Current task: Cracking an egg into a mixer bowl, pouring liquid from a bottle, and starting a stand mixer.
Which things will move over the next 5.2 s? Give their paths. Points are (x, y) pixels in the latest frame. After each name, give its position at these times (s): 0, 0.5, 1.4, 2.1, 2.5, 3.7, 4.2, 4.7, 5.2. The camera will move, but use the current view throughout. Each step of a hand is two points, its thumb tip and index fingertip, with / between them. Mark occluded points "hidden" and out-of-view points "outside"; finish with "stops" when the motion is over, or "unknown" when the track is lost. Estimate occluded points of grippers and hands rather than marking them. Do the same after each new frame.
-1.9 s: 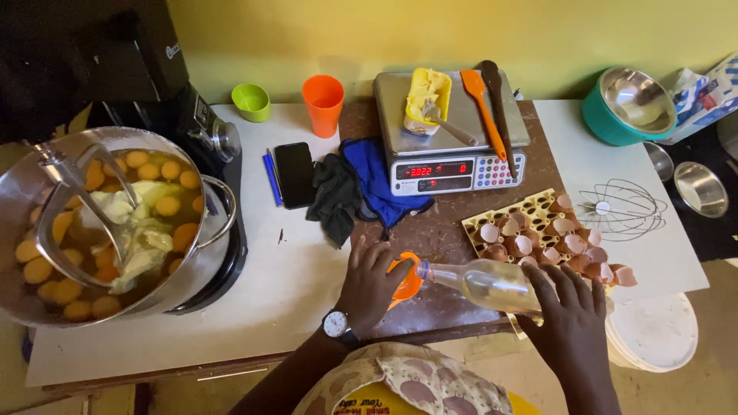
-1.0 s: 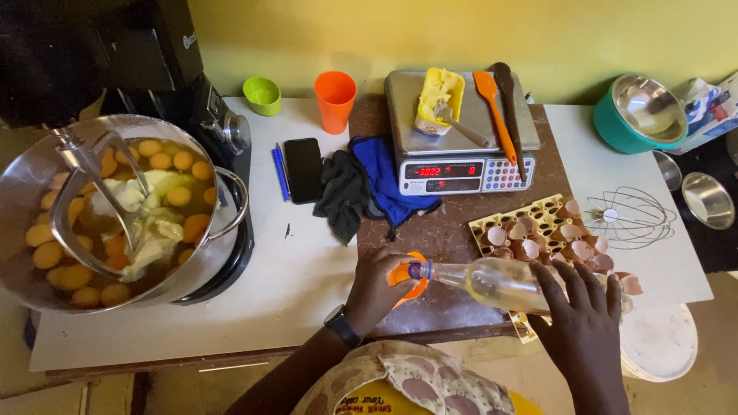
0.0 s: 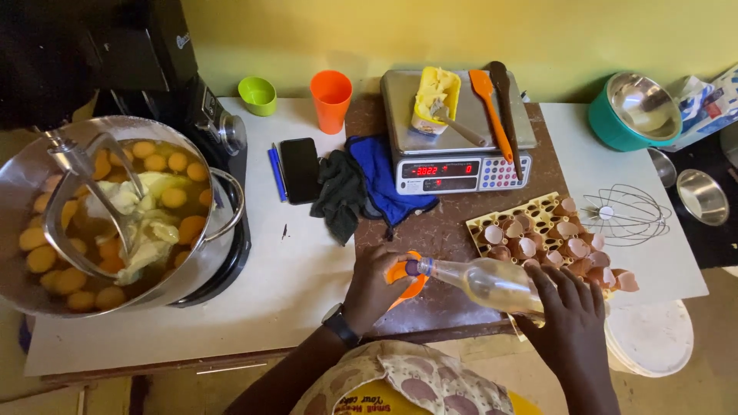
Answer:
left hand: (409, 279)/(412, 258) (397, 266)/(412, 260) (409, 280)/(411, 260) (406, 279)/(409, 256) (392, 270)/(409, 260) (406, 280)/(409, 260) (407, 279)/(410, 262) (397, 266)/(405, 260) (403, 276)/(408, 260)

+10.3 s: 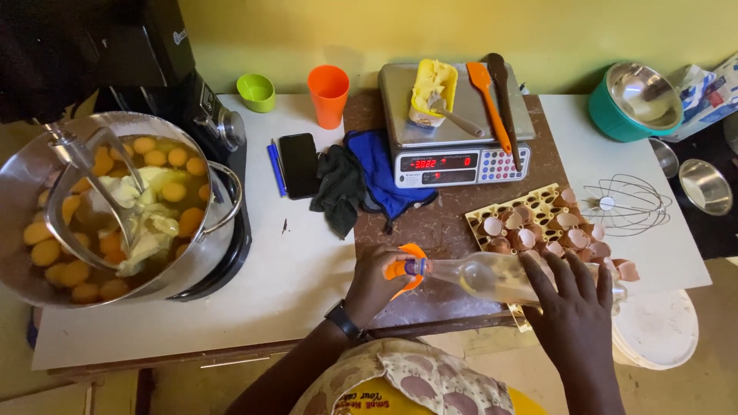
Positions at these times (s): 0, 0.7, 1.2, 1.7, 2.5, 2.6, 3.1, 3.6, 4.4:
left hand: (411, 277)/(413, 260) (410, 278)/(412, 261) (399, 268)/(406, 253) (399, 266)/(410, 253) (404, 278)/(406, 259) (405, 279)/(406, 259) (408, 277)/(410, 260) (396, 267)/(407, 255) (405, 277)/(408, 256)

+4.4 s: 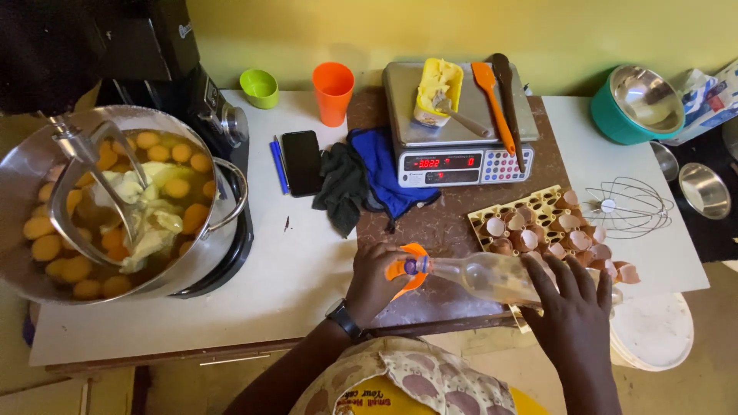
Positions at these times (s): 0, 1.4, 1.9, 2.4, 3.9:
left hand: (407, 277)/(411, 256) (407, 276)/(408, 259) (405, 269)/(411, 257) (399, 261)/(415, 255) (408, 276)/(405, 259)
right hand: (528, 308)/(527, 258) (534, 302)/(526, 254) (529, 311)/(538, 262) (537, 309)/(545, 262) (546, 288)/(517, 244)

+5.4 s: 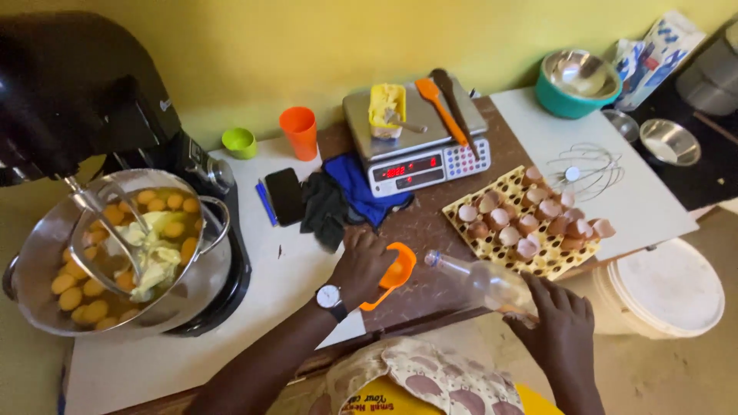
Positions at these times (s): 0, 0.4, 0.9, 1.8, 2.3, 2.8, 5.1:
clear plastic bottle: (494, 287) (521, 286) (518, 275) (485, 265) (474, 249) (452, 256) (538, 200)
small blue bottle cap: hidden hidden hidden (424, 235) (417, 209) hidden (413, 122)
left hand: (381, 285)/(391, 256) (388, 282)/(404, 253) (391, 266)/(402, 255) (429, 245)/(426, 226) (409, 214)/(422, 195) (420, 152)/(426, 141) (405, 109)/(418, 112)
right hand: (507, 320)/(525, 272) (534, 315)/(552, 269) (537, 303)/(547, 257) (503, 300)/(509, 245) (493, 288)/(499, 228) (491, 275)/(437, 269) (590, 207)/(499, 152)

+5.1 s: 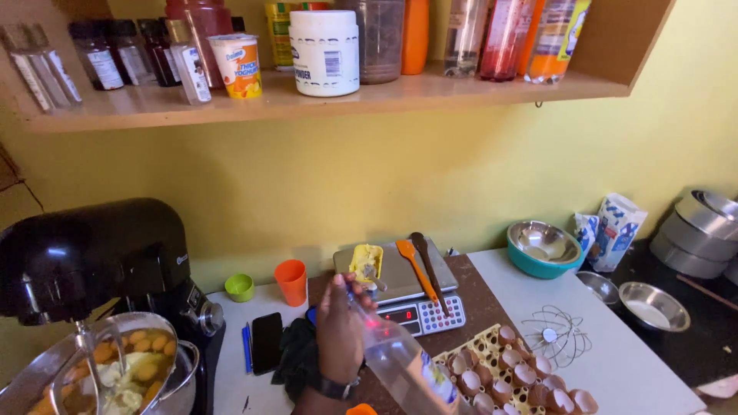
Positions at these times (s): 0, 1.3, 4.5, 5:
clear plastic bottle: (406, 369) (439, 396) hidden hidden
wire whisk attachment: (556, 335) (556, 335) hidden outside
left hand: (339, 279)/(354, 280) (345, 283)/(360, 287) outside outside
right hand: (445, 379)/(380, 324) outside/(497, 377) unknown

